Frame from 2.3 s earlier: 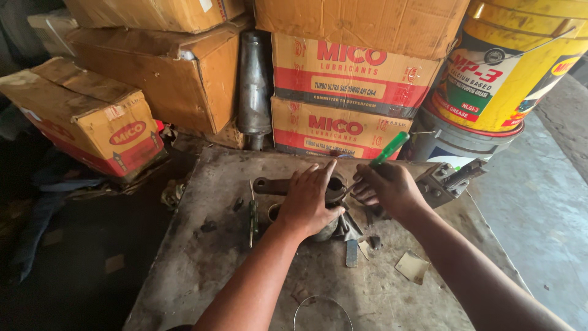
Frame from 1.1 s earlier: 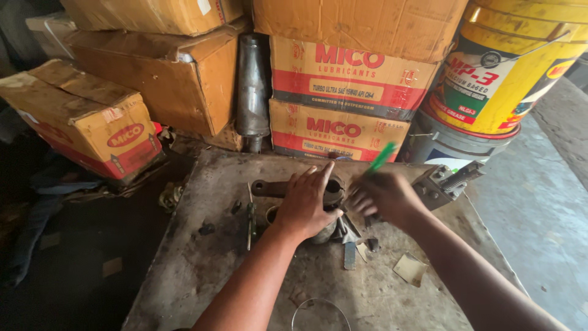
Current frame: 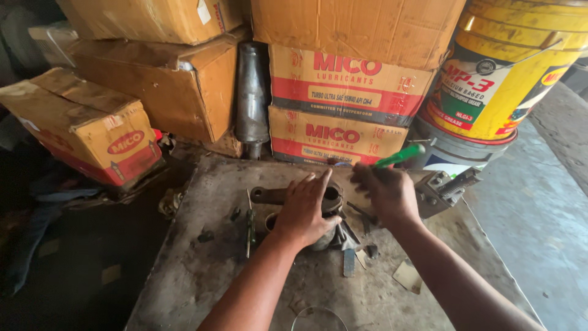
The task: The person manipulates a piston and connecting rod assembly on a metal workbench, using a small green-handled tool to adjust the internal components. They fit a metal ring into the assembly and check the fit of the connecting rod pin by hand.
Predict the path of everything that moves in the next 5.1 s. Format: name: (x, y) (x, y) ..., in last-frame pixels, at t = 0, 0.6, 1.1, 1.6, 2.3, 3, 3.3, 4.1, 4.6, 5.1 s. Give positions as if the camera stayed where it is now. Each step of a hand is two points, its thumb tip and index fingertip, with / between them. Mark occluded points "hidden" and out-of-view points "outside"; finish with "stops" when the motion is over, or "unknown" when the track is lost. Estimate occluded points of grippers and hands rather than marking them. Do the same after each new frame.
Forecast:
green-handled screwdriver: (384, 164) (363, 167) (338, 179) (382, 163) (353, 191) (407, 258) hidden hidden (428, 268) (428, 268)
metal connecting rod arm: (294, 196) (293, 196) (295, 197) (296, 197) (294, 198) (296, 197) (296, 194) (294, 186) (289, 176) (293, 175)
small dark piece of emery paper: (371, 250) (371, 250) (371, 250) (371, 250) (371, 250) (374, 242) (375, 239) (327, 188) (322, 202) (327, 187)
left hand: (340, 221)/(327, 170) (348, 198)/(338, 169) (342, 193)/(342, 188) (343, 219)/(323, 172) (345, 217)/(327, 172) (257, 167)/(216, 175) (267, 180)/(269, 201) (271, 127)/(278, 153) (271, 145)/(303, 158) (278, 158)/(305, 157)
right hand: (361, 167)/(356, 176) (348, 188)/(349, 186) (342, 189)/(349, 180) (377, 157)/(371, 160) (342, 186)/(343, 181) (380, 245)/(379, 223) (374, 253)/(375, 237) (344, 201)/(343, 191) (330, 214)/(332, 206) (333, 207)/(333, 198)

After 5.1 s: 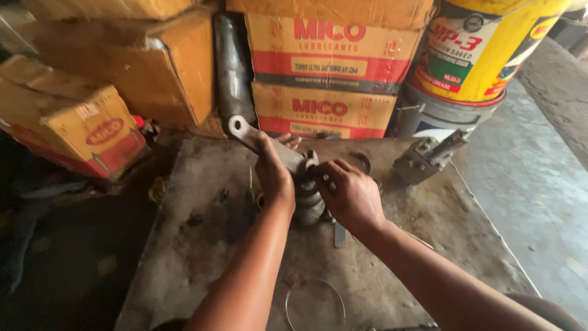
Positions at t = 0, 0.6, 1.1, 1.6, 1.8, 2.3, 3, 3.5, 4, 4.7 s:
metal connecting rod arm: (274, 151) (281, 158) (263, 208) (286, 179) (284, 180) (278, 174) (276, 183) stops
left hand: (257, 134)/(287, 132) (247, 99)/(273, 141) (284, 196)/(267, 209) (297, 183)/(288, 157) (294, 186)/(293, 161) (296, 181)/(285, 162) (314, 160)/(300, 159) (313, 163)/(296, 159) (307, 160)/(297, 161) (310, 159)/(301, 159)
right hand: (317, 181)/(317, 171) (320, 183)/(319, 174) (313, 177)/(311, 168) (331, 162)/(332, 156) (328, 163)/(328, 158) (317, 174)/(319, 167) (312, 184)/(316, 172) (312, 208)/(310, 184) (307, 207)/(305, 178) (314, 210)/(307, 170)

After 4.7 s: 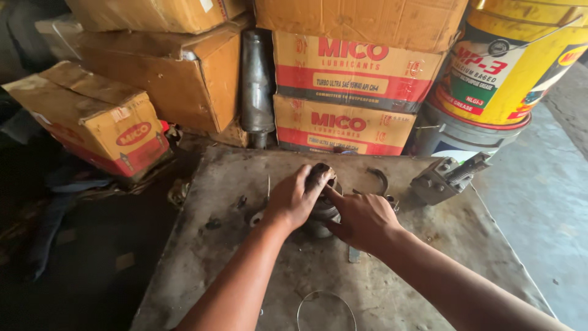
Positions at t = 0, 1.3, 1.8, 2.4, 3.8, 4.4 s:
right hand: (329, 225)/(325, 185) (325, 222)/(324, 176) (315, 223)/(323, 184) (321, 227)/(324, 182) (325, 238)/(322, 181) (318, 232)/(318, 183)

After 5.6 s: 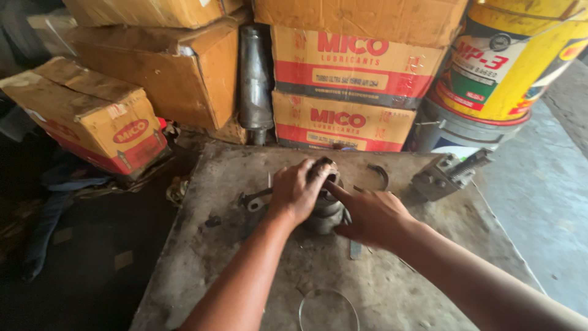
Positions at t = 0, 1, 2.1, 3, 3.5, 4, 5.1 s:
metal connecting rod arm: (293, 187) (298, 179) (298, 162) (323, 151) (308, 156) (303, 157) (303, 154)
left hand: (327, 165)/(322, 164) (308, 189)/(284, 181) (281, 128)/(296, 143) (323, 131)/(337, 157) (309, 131)/(323, 155) (293, 130)/(314, 152) (295, 130)/(317, 156)
right hand: (341, 233)/(328, 182) (327, 195)/(333, 195) (327, 196)/(321, 187) (328, 212)/(333, 202) (320, 237)/(326, 202) (314, 234)/(322, 194) (322, 224)/(320, 197)

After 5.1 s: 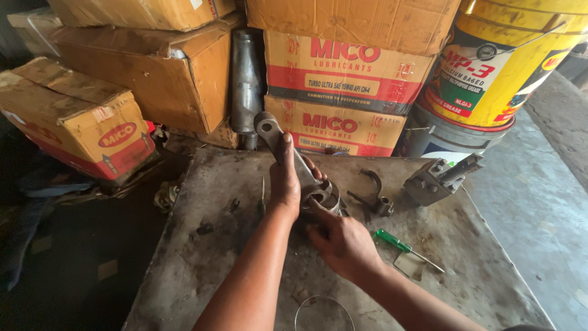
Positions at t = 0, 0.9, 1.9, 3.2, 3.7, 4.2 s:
metal connecting rod arm: (293, 161) (291, 162) (291, 156) (286, 149) (298, 157) (297, 151)
left hand: (285, 137)/(307, 163) (281, 134)/(303, 160) (282, 133)/(304, 155) (282, 131)/(300, 151) (308, 135)/(312, 147) (308, 135)/(311, 152)
right hand: (312, 232)/(310, 204) (302, 243)/(311, 197) (302, 237)/(312, 188) (307, 234)/(311, 188) (302, 232)/(310, 188) (308, 234)/(313, 191)

